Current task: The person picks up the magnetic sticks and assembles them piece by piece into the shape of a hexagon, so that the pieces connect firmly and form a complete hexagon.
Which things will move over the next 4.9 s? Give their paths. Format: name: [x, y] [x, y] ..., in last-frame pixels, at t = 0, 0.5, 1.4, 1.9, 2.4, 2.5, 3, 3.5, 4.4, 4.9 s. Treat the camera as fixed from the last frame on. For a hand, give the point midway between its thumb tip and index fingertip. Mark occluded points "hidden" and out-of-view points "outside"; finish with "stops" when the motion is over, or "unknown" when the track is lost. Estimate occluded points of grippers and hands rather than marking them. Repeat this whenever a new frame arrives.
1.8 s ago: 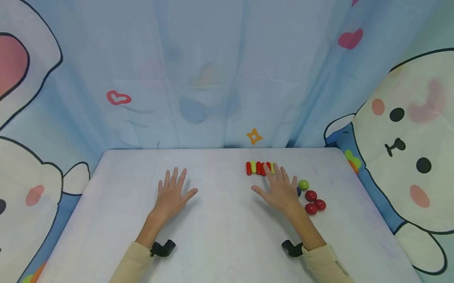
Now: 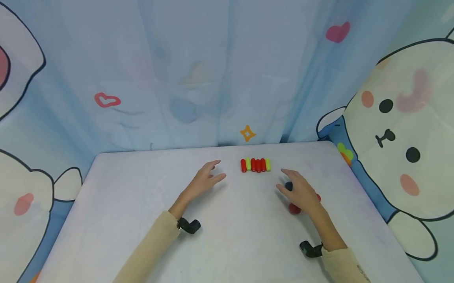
red magnetic stick: [243, 166] [243, 166] [243, 166] [243, 166] [242, 163] [241, 163] [233, 169] [220, 174] [196, 171] [193, 172]
blue magnetic ball: [289, 186] [289, 186] [286, 187] [284, 189] [284, 188] [284, 188] [284, 188] [284, 188] [286, 187] [277, 179]
left hand: [236, 167] [251, 166] [258, 168] [256, 167] [255, 165] [255, 165] [247, 169] [234, 173] [212, 169] [211, 170]
right hand: [290, 177] [293, 179] [294, 185] [291, 188] [291, 187] [291, 187] [291, 187] [291, 186] [291, 184] [285, 176]

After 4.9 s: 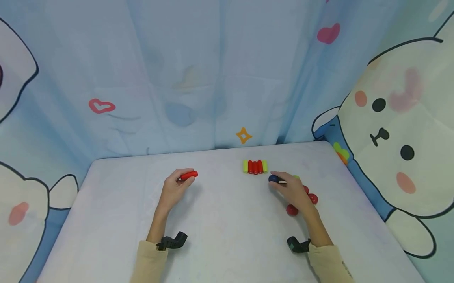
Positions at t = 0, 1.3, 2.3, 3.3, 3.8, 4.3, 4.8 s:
red magnetic stick: [189, 175] [192, 183] [197, 183] [196, 181] [196, 185] [194, 191] [193, 192]
blue magnetic ball: [274, 180] [238, 173] [214, 180] [210, 180] [210, 182] [206, 187] [204, 187]
left hand: [208, 173] [210, 181] [213, 181] [212, 179] [214, 183] [218, 185] [218, 186]
right hand: [282, 177] [249, 172] [224, 178] [224, 178] [226, 181] [224, 185] [225, 185]

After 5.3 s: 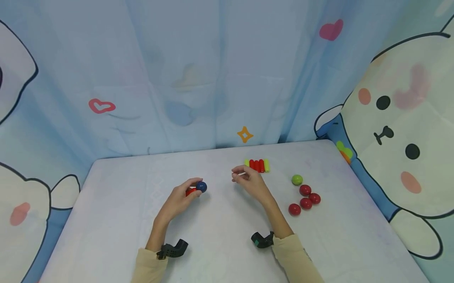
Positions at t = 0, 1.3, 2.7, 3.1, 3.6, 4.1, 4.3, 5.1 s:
yellow-green magnetic stick: [267, 166] [267, 166] [268, 166] [269, 166] [264, 157] [234, 166] [226, 174] [215, 187]
right hand: [245, 172] [279, 163] [279, 170] [282, 172] [277, 158] [250, 167] [242, 174] [231, 184]

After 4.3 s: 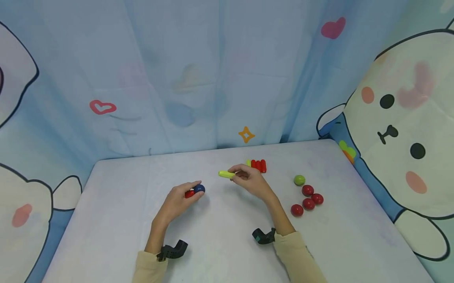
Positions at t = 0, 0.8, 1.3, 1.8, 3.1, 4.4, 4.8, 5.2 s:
blue magnetic ball: [199, 189] [200, 190] [200, 190] [200, 189] [198, 191] [192, 192] stops
yellow-green magnetic stick: [227, 175] [216, 187] [215, 187] [213, 187] [212, 186] [206, 187] stops
right hand: [243, 174] [233, 185] [232, 185] [230, 185] [231, 183] [240, 180] [281, 165] [307, 170]

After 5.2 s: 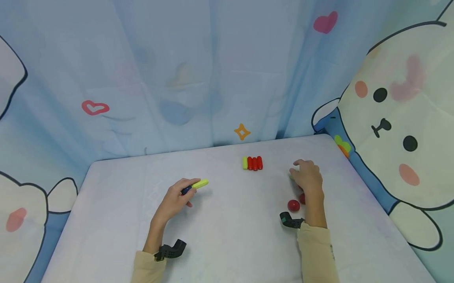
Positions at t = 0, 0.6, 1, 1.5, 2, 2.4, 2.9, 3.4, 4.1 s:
green magnetic ball: [293, 176] [293, 175] [292, 174] [288, 163] [256, 162] [244, 166] [234, 171] [221, 177] [214, 183]
right hand: [303, 166] [303, 171] [301, 171] [293, 160] [266, 159] [256, 163] [245, 169] [234, 175] [228, 180]

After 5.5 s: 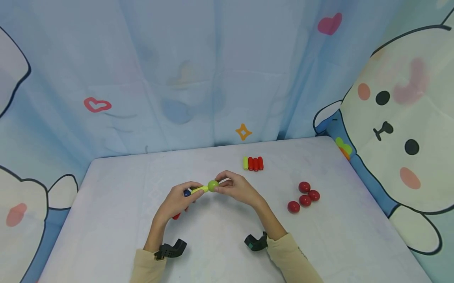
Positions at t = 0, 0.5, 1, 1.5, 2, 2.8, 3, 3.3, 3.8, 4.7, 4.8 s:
red magnetic stick: [177, 215] [176, 219] [176, 219] [176, 219] [174, 222] [175, 222] [177, 223] [173, 223] [168, 224] stops
yellow-green magnetic stick: [200, 189] [198, 193] [194, 189] [193, 188] [191, 189] [188, 189] [187, 189] [186, 191] stops
green magnetic ball: [214, 186] [211, 189] [207, 184] [205, 182] [201, 183] [197, 182] [194, 182] [194, 185] stops
left hand: [217, 188] [218, 192] [215, 186] [215, 182] [211, 182] [210, 181] [209, 181] [209, 183] [212, 186] stops
right hand: [228, 184] [226, 187] [232, 180] [235, 178] [236, 177] [237, 177] [237, 177] [238, 176] [242, 174] [283, 163] [280, 164]

